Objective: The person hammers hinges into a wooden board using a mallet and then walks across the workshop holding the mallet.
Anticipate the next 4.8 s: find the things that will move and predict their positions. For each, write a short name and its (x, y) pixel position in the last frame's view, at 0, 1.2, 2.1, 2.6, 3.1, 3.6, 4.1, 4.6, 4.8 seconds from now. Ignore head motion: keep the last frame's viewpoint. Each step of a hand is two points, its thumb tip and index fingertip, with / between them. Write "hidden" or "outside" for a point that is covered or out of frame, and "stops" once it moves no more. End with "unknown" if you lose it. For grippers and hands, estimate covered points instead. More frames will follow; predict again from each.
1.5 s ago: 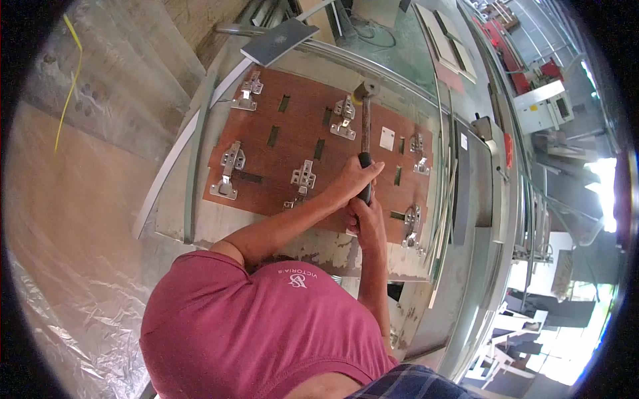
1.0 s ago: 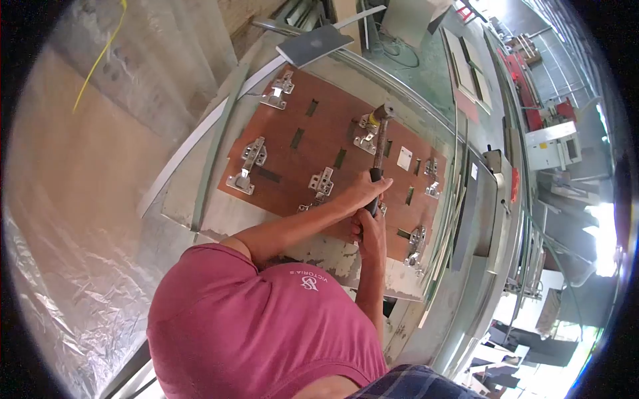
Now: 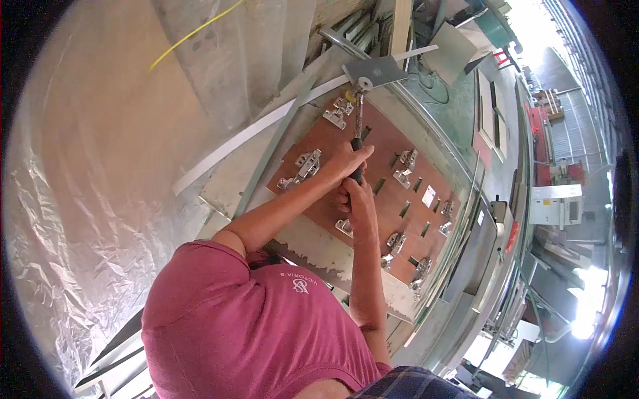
mallet with black grip: (358, 130) (320, 202) (362, 240) (358, 243) (354, 243) (369, 255) (393, 279) (399, 282) (408, 292)
left hand: (371, 146)/(364, 159) (337, 208)/(331, 226) (376, 250)/(363, 265) (372, 255)/(359, 266) (368, 255)/(355, 266) (380, 267)/(365, 275) (399, 289)/(389, 293) (403, 292)/(395, 298) (412, 299)/(403, 305)
right hand: (346, 180)/(345, 180) (303, 275)/(305, 265) (315, 292)/(319, 285) (311, 290)/(314, 283) (308, 289)/(312, 284) (320, 296)/(323, 288) (353, 318)/(352, 311) (364, 328)/(361, 321) (373, 333)/(370, 326)

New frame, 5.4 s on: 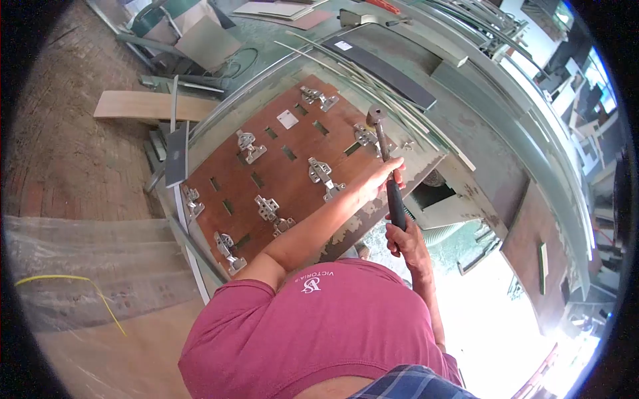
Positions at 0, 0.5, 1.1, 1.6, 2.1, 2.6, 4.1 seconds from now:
mallet with black grip: (387, 163) (385, 162) (383, 163) (384, 164) (384, 169) (384, 166) (372, 255)
left hand: (402, 157)/(402, 169) (397, 159)/(398, 169) (394, 162)/(398, 168) (393, 163)/(398, 168) (392, 168)/(397, 173) (394, 164)/(397, 168) (404, 279)/(414, 285)
right hand: (389, 227)/(390, 219) (389, 222)/(386, 222) (382, 225)/(382, 221) (385, 228)/(383, 225) (378, 232)/(378, 230) (381, 230)/(381, 228) (383, 302)/(391, 286)

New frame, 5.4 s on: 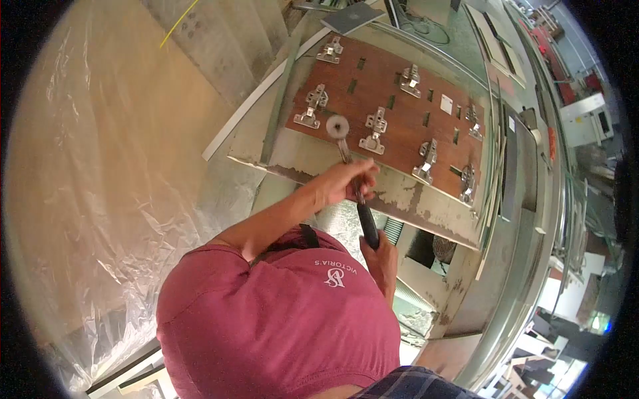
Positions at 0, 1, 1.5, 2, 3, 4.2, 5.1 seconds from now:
mallet with black grip: (352, 175) (341, 94) (347, 60) (389, 69) (385, 152) (380, 156) (435, 183)
left hand: (367, 161)/(376, 172) (358, 73)/(368, 80) (357, 41)/(366, 44) (407, 50)/(412, 60) (403, 132)/(407, 149) (401, 137)/(400, 152) (455, 170)/(452, 184)
right hand: (363, 239)/(371, 236) (340, 156)/(348, 161) (344, 99)/(349, 102) (373, 103)/(376, 108) (359, 200)/(368, 201) (354, 203)/(364, 205) (406, 221)/(411, 224)

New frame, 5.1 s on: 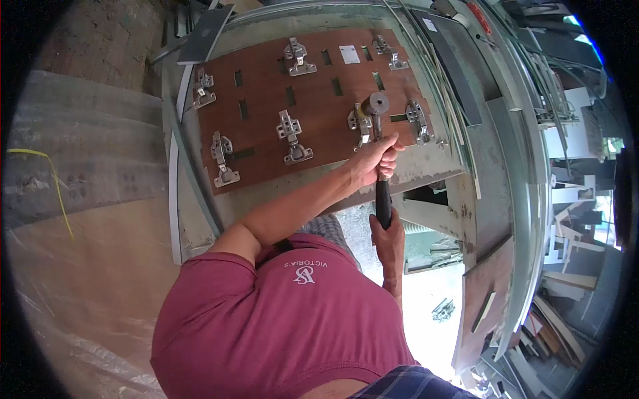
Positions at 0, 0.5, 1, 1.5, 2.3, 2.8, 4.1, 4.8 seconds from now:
mallet with black grip: (380, 160) (391, 153) (442, 151) (440, 105) (418, 74) (412, 181) (394, 224) (430, 156)
left hand: (395, 134)/(400, 150) (403, 128)/(407, 143) (457, 132)/(457, 145) (451, 88)/(454, 98) (427, 54)/(430, 64) (439, 181)/(428, 195) (421, 217)/(413, 233) (444, 140)/(439, 143)
right hand: (372, 217)/(380, 210) (395, 209)/(402, 199) (432, 202)/(434, 196) (438, 156)/(437, 155) (421, 127)/(427, 118) (416, 221)/(425, 209) (385, 275)/(396, 266) (411, 203)/(408, 203)

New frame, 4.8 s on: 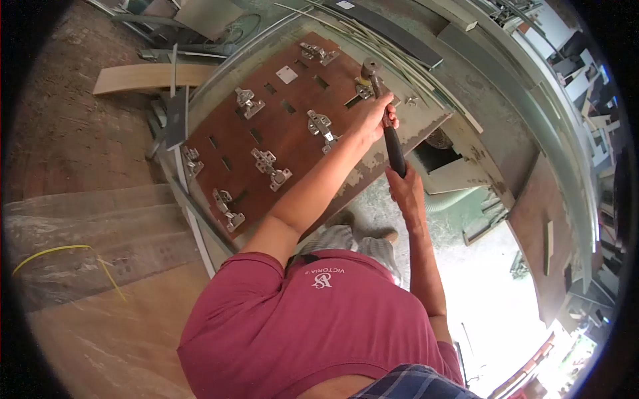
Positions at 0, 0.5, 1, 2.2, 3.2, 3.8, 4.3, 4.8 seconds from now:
mallet with black grip: (385, 118) (361, 139) (339, 155) (288, 179) (241, 203) (194, 158) (205, 144) (250, 109)
left hand: (391, 95)/(389, 101) (364, 114)/(371, 122) (340, 131)/(349, 138) (274, 159)/(286, 167) (222, 187)/(233, 189) (186, 140)/(194, 139) (195, 124)/(203, 125) (249, 86)/(258, 88)
right hand: (390, 170)/(393, 172) (371, 203)/(375, 199) (355, 213)/(360, 209) (330, 224)/(336, 211) (289, 223)/(291, 209) (220, 179)/(229, 176) (232, 170)/(241, 166) (265, 145)/(274, 147)

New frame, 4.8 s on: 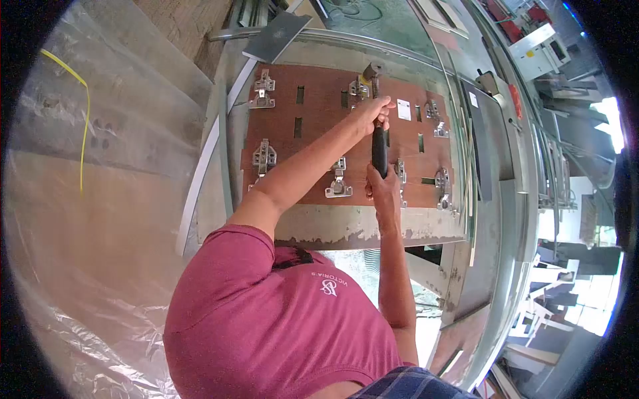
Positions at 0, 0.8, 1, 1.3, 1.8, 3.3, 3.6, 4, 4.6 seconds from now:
mallet with black grip: (378, 120) (425, 135) (445, 140) (443, 141) (447, 170) (403, 218) (402, 219) (378, 209) (355, 207)
left hand: (390, 98)/(393, 106) (438, 118)/(440, 126) (457, 128)/(457, 136) (455, 129)/(455, 137) (464, 159)/(462, 168) (421, 205)/(419, 215) (419, 206)/(418, 217) (393, 193)/(395, 205) (363, 187)/(369, 197)
right hand: (369, 165)/(371, 172) (409, 173)/(408, 181) (426, 173)/(423, 181) (428, 170)/(426, 178) (421, 209)/(419, 211) (379, 268)/(380, 262) (378, 269)/(379, 263) (366, 268)/(369, 258) (354, 265)/(359, 255)

